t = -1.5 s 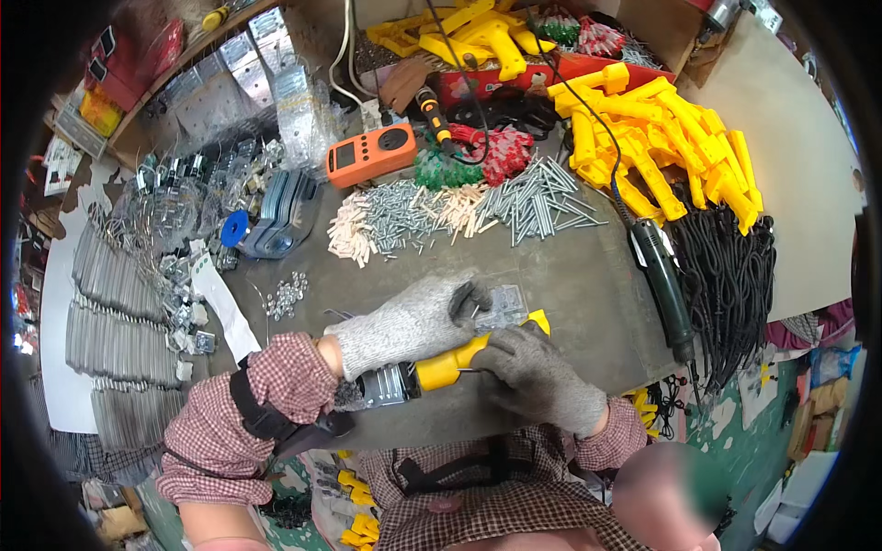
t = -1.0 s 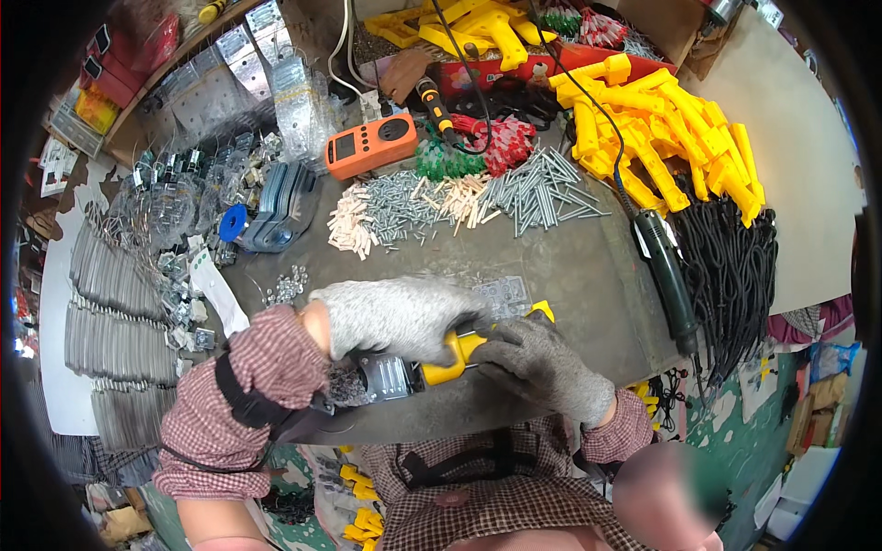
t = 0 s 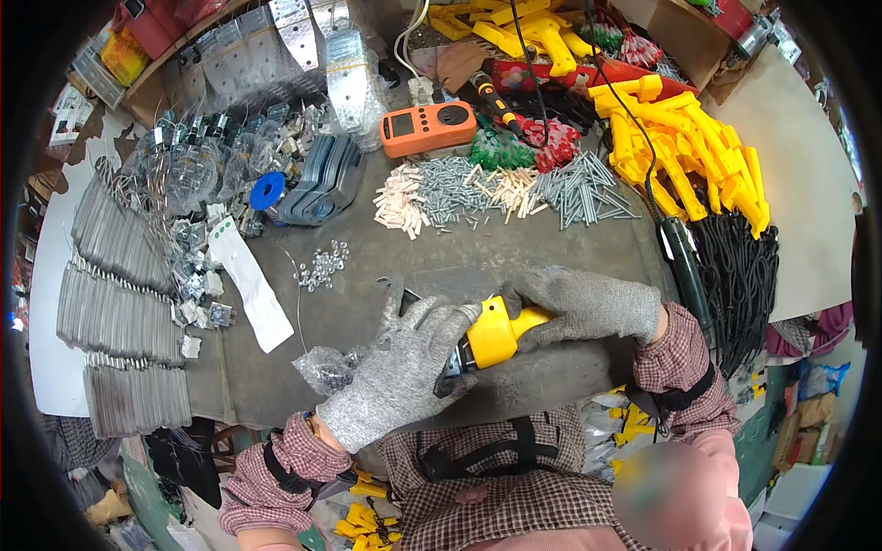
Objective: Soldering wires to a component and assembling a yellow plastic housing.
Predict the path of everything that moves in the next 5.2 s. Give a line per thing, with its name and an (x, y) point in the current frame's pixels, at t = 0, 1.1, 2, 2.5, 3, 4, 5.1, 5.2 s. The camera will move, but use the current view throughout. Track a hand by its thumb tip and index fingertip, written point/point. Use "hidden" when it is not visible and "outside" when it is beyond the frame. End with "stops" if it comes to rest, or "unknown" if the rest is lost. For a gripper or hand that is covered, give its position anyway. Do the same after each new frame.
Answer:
metal heating plate in bubble wrap: (379, 365) (375, 366) (362, 367) (355, 372) (385, 368) (362, 367) (391, 343) (394, 357)
dark green electric screwdriver: (685, 275) (685, 275) (618, 284) (615, 290) (612, 286) (611, 288) (617, 282) (620, 281)
left hand: (473, 382)/(469, 310) (475, 373)/(468, 296) (472, 382)/(465, 301) (473, 386)/(462, 302) (343, 264)/(339, 252) (428, 347)/(429, 327) (421, 334)/(423, 321) (403, 315)/(403, 306)
right hand: (520, 350)/(513, 304) (513, 353)/(511, 311) (685, 269)/(665, 242) (670, 264)/(651, 244) (667, 260)/(644, 237) (673, 263)/(653, 242) (675, 259)/(655, 240) (680, 260)/(660, 239)

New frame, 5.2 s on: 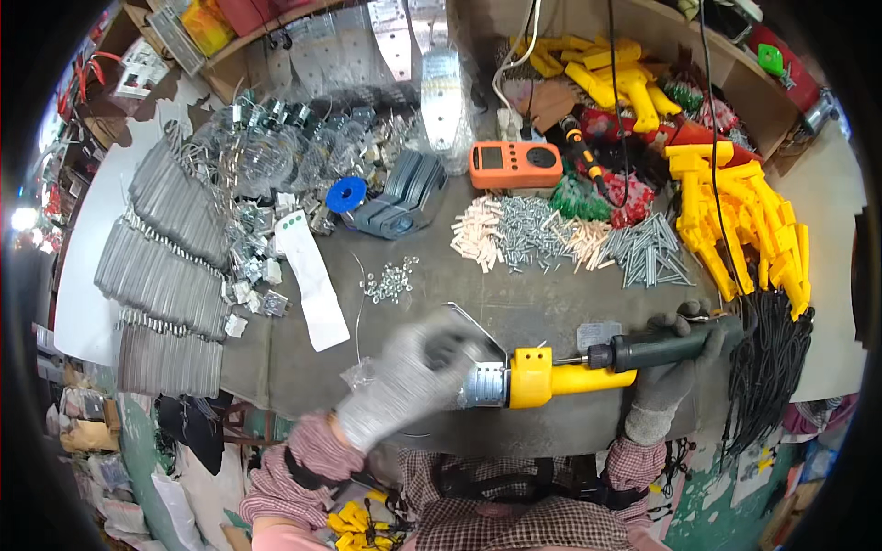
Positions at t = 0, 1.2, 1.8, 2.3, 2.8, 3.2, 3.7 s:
yellow plastic handle housing: (562, 379) (562, 379) (557, 366) (556, 365) stops
metal heating plate in bubble wrap: (469, 383) (469, 383) (465, 392) (432, 389) (412, 389) (408, 385) (448, 390)
dark green electric screwdriver: (666, 344) (658, 376) (656, 363) (653, 362) stops
left hand: (462, 342)/(464, 334) (425, 319)/(422, 304) (452, 395)/(473, 372) (484, 412)/(514, 373) (478, 410)/(485, 391) (482, 409)/(482, 393) (485, 413)/(484, 377)
right hand: (723, 334)/(709, 311) (718, 370)/(705, 339) (714, 350)/(700, 323) (711, 348)/(696, 322) (709, 346)/(693, 323) (706, 341)/(686, 328) (705, 343)/(695, 321)

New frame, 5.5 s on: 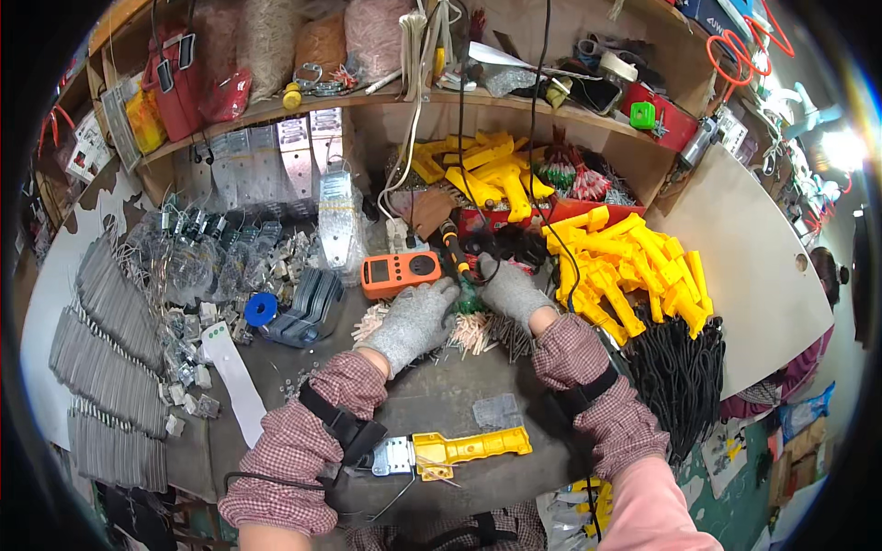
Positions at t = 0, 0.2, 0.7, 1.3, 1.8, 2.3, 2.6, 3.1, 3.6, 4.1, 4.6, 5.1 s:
yellow plastic handle housing: (469, 448) (469, 448) (487, 445) (471, 440) (477, 439) (490, 439) (474, 439) (454, 445) (455, 469) (485, 447) (516, 422) (459, 438)
metal heating plate in bubble wrap: (386, 456) (386, 456) (357, 448) (376, 449) (392, 459) (357, 453) (338, 456) (328, 454) (346, 459) (335, 449) (341, 452) (377, 469)
red and green indicator wires: hidden (510, 270) (537, 442) (452, 465) (458, 469) (558, 396) (502, 450) (477, 467) (474, 459) (458, 453) (453, 455) (475, 478)
left hand: (447, 322)/(454, 291) (446, 318)/(453, 292) (443, 494)/(459, 460) (397, 456)/(405, 399) (398, 478)/(401, 431) (455, 482)/(458, 430) (435, 445)/(442, 411) (434, 494)/(436, 414) (434, 486)/(434, 428) (436, 475)/(432, 420) (437, 474)/(437, 418) (436, 434)/(442, 399)
right hand: (478, 285)/(484, 268) (494, 297)/(492, 276) (496, 459)/(490, 448) (462, 480)/(442, 459) (460, 480)/(449, 462) (528, 410)/(509, 437) (471, 466)/(466, 458) (460, 474)/(456, 463) (456, 474)/(456, 460) (455, 468)/(452, 452) (446, 473)/(445, 459) (452, 487)/(442, 474)

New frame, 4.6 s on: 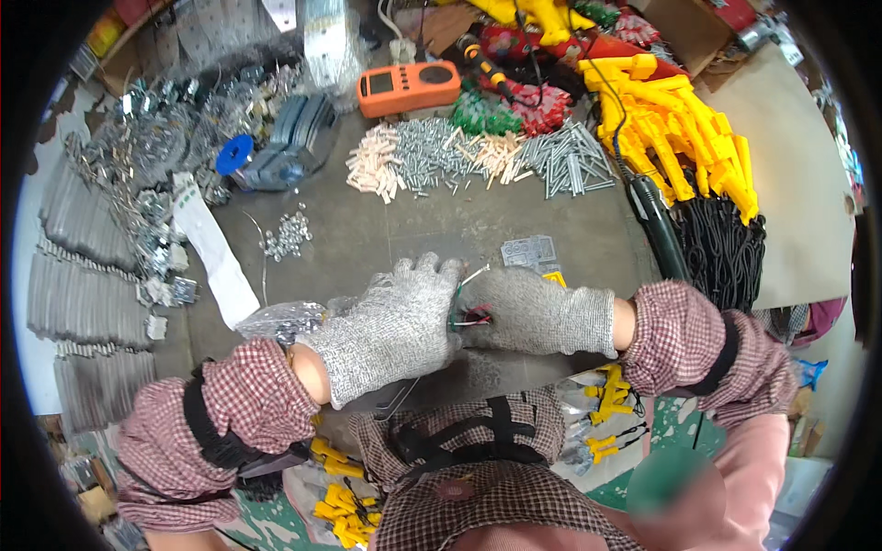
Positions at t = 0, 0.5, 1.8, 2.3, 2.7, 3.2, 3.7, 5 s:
yellow plastic handle housing: (551, 278) (486, 297) (514, 285) stops
metal heating plate in bubble wrap: (331, 317) (379, 342) (297, 317) stops
red and green indicator wires: (474, 317) (501, 349) (434, 312) (459, 318) (457, 317) (460, 318) (456, 325) (464, 338)
left hand: (454, 343)/(454, 267) (455, 287)/(461, 241) (416, 313)/(400, 247) (413, 325)/(403, 341) (411, 339)/(409, 317) (396, 333)/(400, 349) (402, 338)/(399, 338) (376, 207)/(364, 191)
right hand: (466, 341)/(464, 321) (472, 360)/(461, 342) (427, 328)/(434, 305) (431, 337)/(431, 320) (432, 338)/(431, 311) (435, 334)/(430, 313) (435, 340)/(431, 321) (430, 340)/(424, 322)

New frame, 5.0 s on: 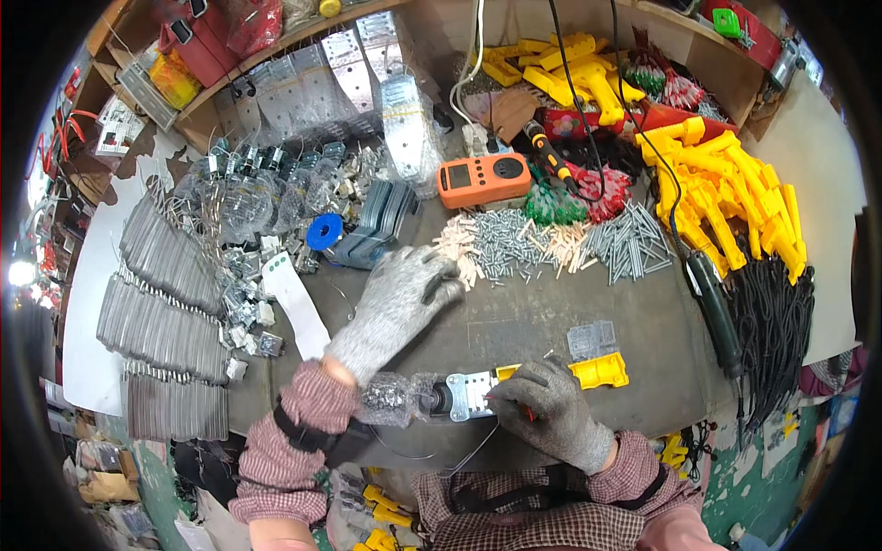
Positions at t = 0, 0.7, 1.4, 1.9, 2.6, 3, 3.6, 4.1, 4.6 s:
yellow plastic handle housing: (576, 372) (576, 372) (576, 372) (528, 387) (539, 389) stops
metal heating plate in bubble wrap: (427, 397) (427, 397) (427, 397) (409, 392) (422, 396) (422, 396) (442, 395) (434, 404) (420, 396)
black power cord: hidden hidden hidden hidden hidden hidden (808, 305) (654, 262) (632, 262)
left hand: (457, 293)/(446, 277) (461, 397)/(467, 383) (482, 414)/(485, 397) (489, 424)/(485, 402) (510, 217)/(502, 209) (461, 267)/(469, 254) (442, 385)/(447, 374) (432, 395)/(437, 380) (503, 342)/(513, 326)
right hand: (498, 412)/(493, 397) (494, 414)/(497, 395) (503, 413)/(504, 392) (551, 389)/(543, 370) (627, 363)/(625, 348) (738, 308)/(748, 305) (807, 280)/(811, 258) (673, 346)/(665, 321) (545, 343)/(551, 340)

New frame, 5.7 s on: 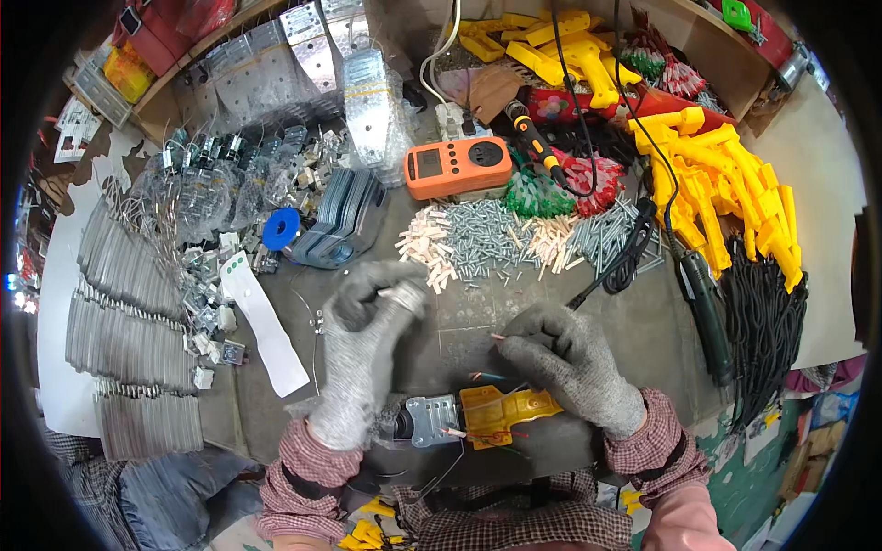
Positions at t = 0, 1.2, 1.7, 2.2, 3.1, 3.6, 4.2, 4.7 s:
metal heating plate in bubble wrap: (397, 422) (397, 422) (397, 422) (397, 422) (397, 422) (397, 422) (397, 422) (381, 450)
black power cord: (624, 256) (625, 260) (625, 257) (622, 260) (623, 260) (622, 263) (620, 282) (625, 279)
left hand: (434, 298)/(437, 283) (477, 371)/(484, 351) (484, 371)/(494, 348) (475, 365)/(480, 345) (465, 374)/(472, 357) (487, 357)/(483, 362) (491, 448)/(495, 425) (500, 409)/(500, 390)
right hand: (503, 350)/(502, 347) (498, 366)/(492, 351) (508, 363)/(490, 284) (507, 367)/(488, 334) (500, 372)/(490, 346) (502, 367)/(492, 345) (528, 427)/(510, 395) (584, 376)/(579, 361)

